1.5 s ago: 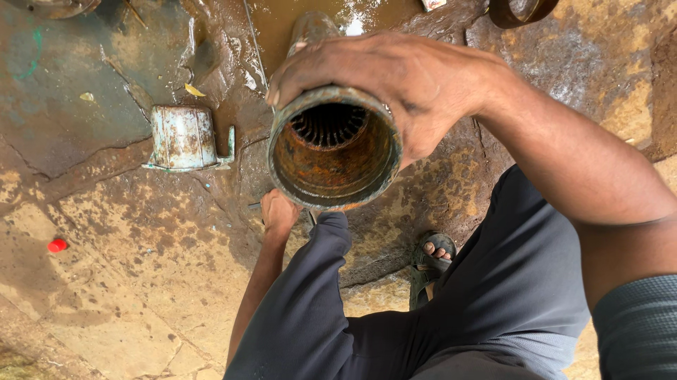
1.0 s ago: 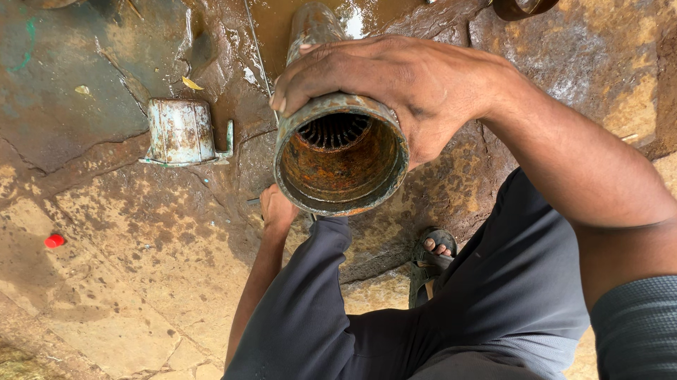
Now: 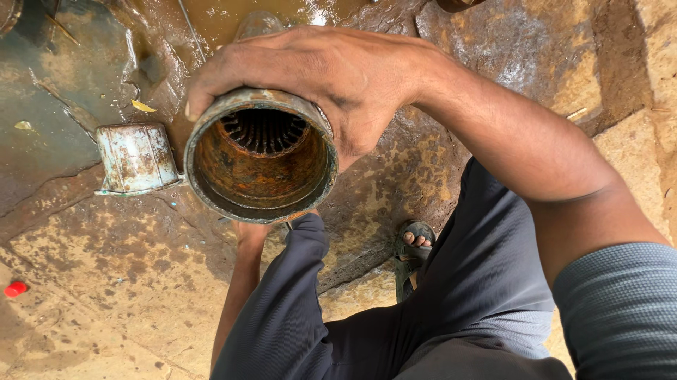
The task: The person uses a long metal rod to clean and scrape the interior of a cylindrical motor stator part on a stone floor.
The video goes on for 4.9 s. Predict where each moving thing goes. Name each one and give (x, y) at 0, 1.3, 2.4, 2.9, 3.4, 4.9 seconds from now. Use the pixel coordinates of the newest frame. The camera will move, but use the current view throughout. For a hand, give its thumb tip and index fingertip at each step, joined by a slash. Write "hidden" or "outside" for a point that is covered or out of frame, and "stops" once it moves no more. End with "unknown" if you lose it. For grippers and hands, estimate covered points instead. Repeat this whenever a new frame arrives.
rusty cylindrical motor stator: (261, 142) (260, 145) (253, 146) hidden outside hidden
long metal rod with T-handle: (197, 44) (181, 21) (188, 33) (252, 172) (229, 152) hidden
short thick steel bar: hidden hidden hidden (280, 175) (268, 189) hidden
left hand: (267, 200)/(259, 193) (276, 202)/(264, 197) (266, 198)/(262, 199) (277, 203)/(265, 190) (268, 212)/(253, 211) unknown
right hand: (325, 193)/(210, 106) (314, 185)/(204, 88) (318, 183)/(198, 95) (289, 140)/(179, 10) (234, 13)/outside unknown

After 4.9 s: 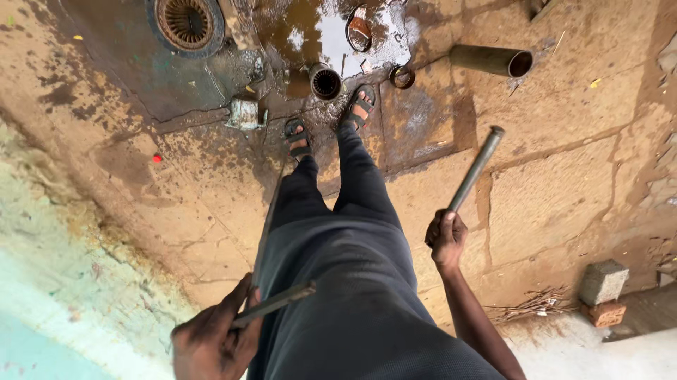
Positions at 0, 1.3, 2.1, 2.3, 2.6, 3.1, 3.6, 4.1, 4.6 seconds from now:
long metal rod with T-handle: (264, 237) (353, 167) (384, 171) (378, 160) (366, 141) (359, 132) (357, 154) (369, 159) (387, 174)
short thick steel bar: (473, 174) (481, 207) (423, 192) (465, 276) (492, 258) (398, 180) (378, 178) (382, 189) (432, 180)
left hand: (257, 296)/(245, 272) (367, 197)/(356, 189) (365, 199)/(356, 196) (363, 201)/(354, 198) (348, 189)/(340, 182) (355, 158)/(341, 158) (337, 165)/(328, 162) (357, 177)/(347, 156) (367, 207)/(364, 167)
right hand: (453, 211)/(438, 218) (453, 248)/(437, 246) (413, 224)/(425, 246) (412, 215)/(421, 233) (417, 225)/(429, 236) (404, 212)/(413, 224) (384, 200)/(389, 203) (386, 213)/(389, 214) (410, 210)/(413, 216)

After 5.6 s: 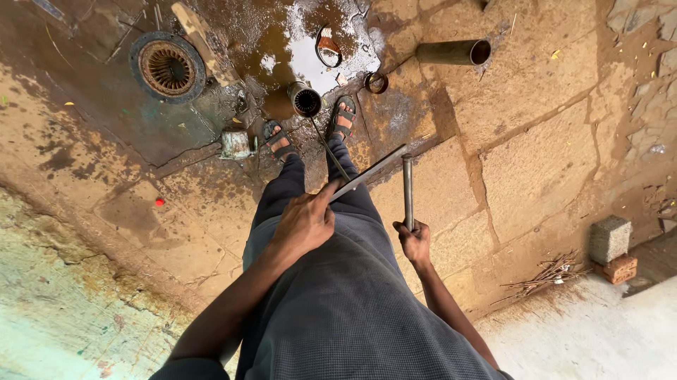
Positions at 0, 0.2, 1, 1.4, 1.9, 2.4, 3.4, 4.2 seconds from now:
long metal rod with T-handle: (338, 164) (343, 165) (350, 190) (347, 190) (329, 153) (327, 146) (336, 172) (330, 176)
short thick steel bar: (408, 195) (414, 199) (376, 190) (371, 185) (356, 171) (365, 167) (370, 158) (398, 183)
left hand: (329, 208)/(332, 176) (339, 214)/(349, 186) (350, 204)/(328, 210) (346, 201)/(328, 200) (328, 188)/(311, 178) (314, 174)/(300, 157) (340, 188)/(322, 181) (326, 197)/(326, 184)
right hand: (396, 224)/(403, 234) (401, 228)/(408, 240) (396, 225)/(405, 240) (389, 223)/(397, 236) (372, 208)/(379, 213) (375, 199)/(381, 203) (371, 180)/(381, 182) (394, 214)/(406, 225)

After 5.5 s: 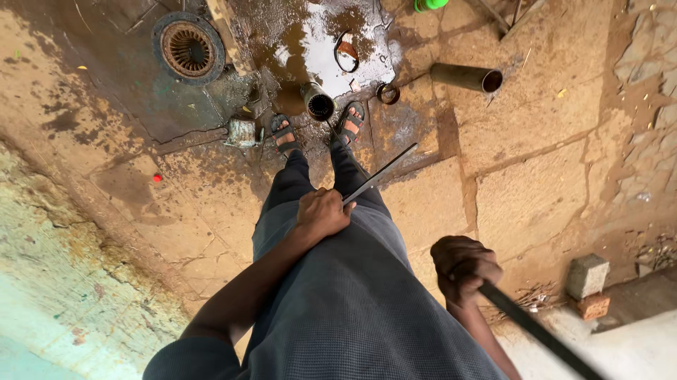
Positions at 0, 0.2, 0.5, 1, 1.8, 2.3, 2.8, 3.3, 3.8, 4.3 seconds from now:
long metal rod with T-handle: (367, 177) (356, 188) (360, 175) (336, 160) (342, 167) (374, 205) (370, 186) (373, 191) (368, 190) (372, 186)
short thick steel bar: (529, 324) (379, 184) (454, 299) (356, 160) (387, 178) (379, 184) (442, 195) (441, 208) (452, 220) (432, 259)
left hand: (353, 205)/(334, 207) (350, 204)/(335, 204) (341, 202)/(330, 200) (328, 184)/(319, 170) (329, 175)/(321, 175) (351, 213)/(342, 218) (356, 204)/(347, 212) (358, 204)/(350, 210) (356, 210)/(344, 206) (349, 210)/(336, 204)
right hand: (445, 249)/(438, 257) (394, 222)/(390, 227) (400, 233)/(405, 242) (377, 199)/(380, 200) (399, 200)/(403, 202) (380, 211)/(384, 218) (413, 223)/(424, 240) (411, 228)/(420, 250) (419, 245)/(424, 260) (407, 246)/(413, 262)

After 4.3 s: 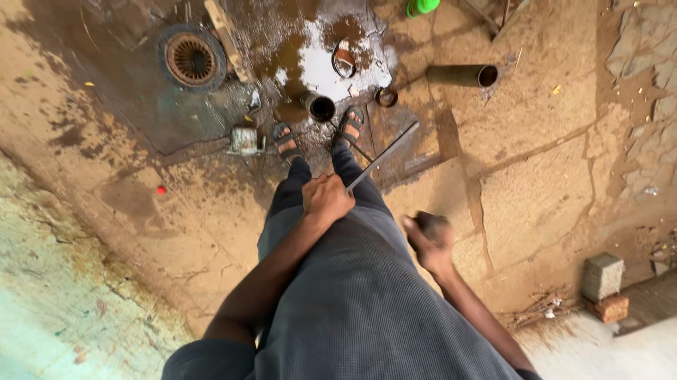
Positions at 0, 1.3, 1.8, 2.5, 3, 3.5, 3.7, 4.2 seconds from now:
long metal rod with T-handle: (370, 161) (334, 134) (343, 148) (358, 163) (350, 161) (359, 161) (357, 160) (362, 166)
short thick steel bar: (432, 228) (373, 167) (386, 179) (410, 180) (420, 188) (422, 194) stops
left hand: (348, 187)/(335, 181) (328, 157)/(319, 150) (336, 158)/(323, 166) (351, 178)/(336, 190) (347, 178)/(333, 190) (354, 180)/(339, 197) (352, 182)/(338, 198) (357, 188)/(340, 198)
right hand: (407, 216)/(414, 233) (384, 196)/(393, 201) (399, 201)/(403, 199) (402, 212)/(404, 215) (403, 219)/(408, 231) stops

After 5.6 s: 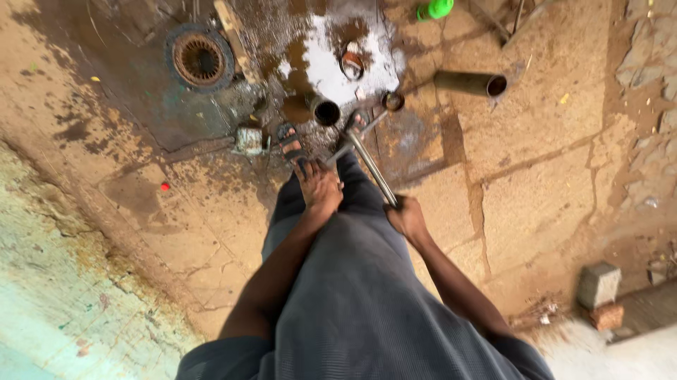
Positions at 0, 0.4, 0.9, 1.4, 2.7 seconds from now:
long metal rod with T-handle: (343, 151) (324, 145) (337, 143) (352, 146) (364, 172)
short thick steel bar: (372, 169) (354, 154) (391, 186) (362, 163) (379, 179)
left hand: (344, 187)/(319, 165) (329, 185)/(313, 163) (335, 169)/(320, 157) (340, 167)/(329, 157) (359, 196)/(360, 182)
right hand: (387, 207)/(393, 212) (371, 188)/(374, 185) (401, 212)/(405, 215) (370, 186)/(363, 179) (386, 208)/(380, 208)

